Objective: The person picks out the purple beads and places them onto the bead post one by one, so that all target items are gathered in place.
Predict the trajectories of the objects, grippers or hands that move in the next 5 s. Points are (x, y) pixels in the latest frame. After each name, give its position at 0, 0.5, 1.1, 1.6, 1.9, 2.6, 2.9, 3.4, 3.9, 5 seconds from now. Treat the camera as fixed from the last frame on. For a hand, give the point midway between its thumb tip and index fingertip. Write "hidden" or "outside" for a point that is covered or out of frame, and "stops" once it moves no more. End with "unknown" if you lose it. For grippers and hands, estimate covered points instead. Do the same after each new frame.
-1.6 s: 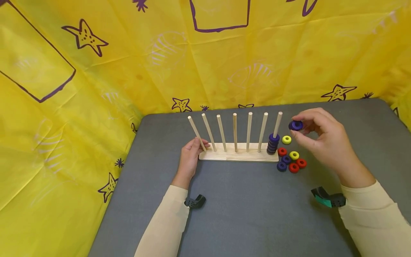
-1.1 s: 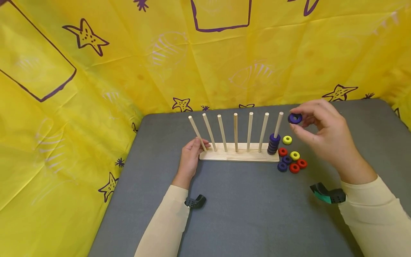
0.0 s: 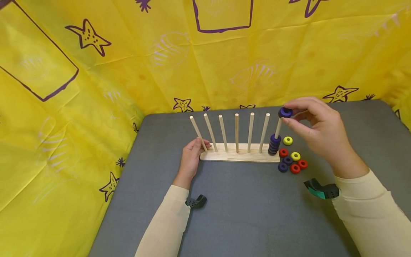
purple bead: (286, 112) (282, 115) (277, 134) stops
purple bead: (288, 161) (288, 161) (288, 161) (288, 161) (288, 161) (288, 161) (288, 161) (288, 161) (288, 161) (292, 153)
right hand: (286, 116) (281, 119) (281, 120) (287, 119) (296, 114) (301, 122) (301, 126) (296, 137) (290, 149) (287, 153)

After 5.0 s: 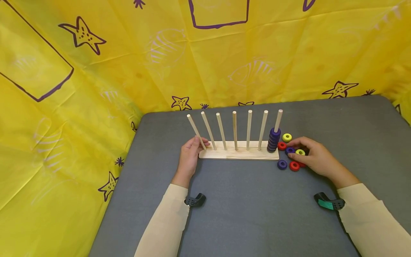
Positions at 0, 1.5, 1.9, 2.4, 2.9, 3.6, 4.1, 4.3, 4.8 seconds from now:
purple bead: (290, 151) (299, 141) (300, 139) (299, 138) (298, 136) (296, 136) (294, 130) (293, 128) (291, 123)
right hand: (286, 151) (296, 142) (296, 140) (295, 139) (296, 138) (293, 139) (292, 134) (291, 132) (290, 127)

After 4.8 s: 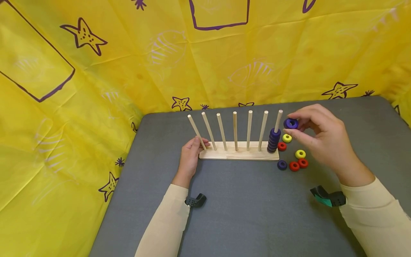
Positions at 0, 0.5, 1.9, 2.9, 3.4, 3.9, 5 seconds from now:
purple bead: (291, 124) (289, 118) (282, 111) (277, 128) stops
right hand: (290, 128) (285, 119) (279, 115) (277, 118) (281, 119) (290, 117) (295, 133)

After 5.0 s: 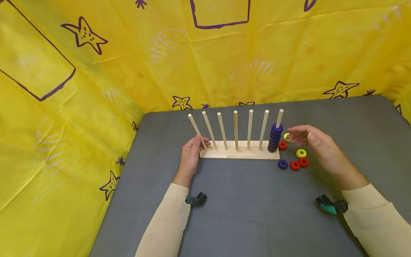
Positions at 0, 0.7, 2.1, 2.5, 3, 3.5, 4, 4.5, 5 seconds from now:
purple bead: (283, 164) (283, 164) (286, 158) (285, 156) (287, 153) (290, 149) (292, 147) stops
right hand: (296, 132) (290, 145) (282, 160) (283, 158) (284, 155) (286, 152) stops

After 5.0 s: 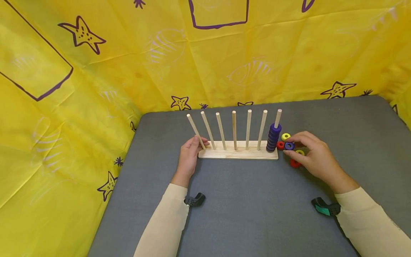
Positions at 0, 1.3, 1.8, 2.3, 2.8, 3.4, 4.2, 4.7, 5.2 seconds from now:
purple bead: (290, 146) (292, 141) (292, 134) (290, 126) (286, 118) (282, 112) (281, 110) (280, 110) (276, 124)
right hand: (285, 149) (289, 144) (290, 137) (289, 128) (284, 120) (278, 112) (278, 113) stops

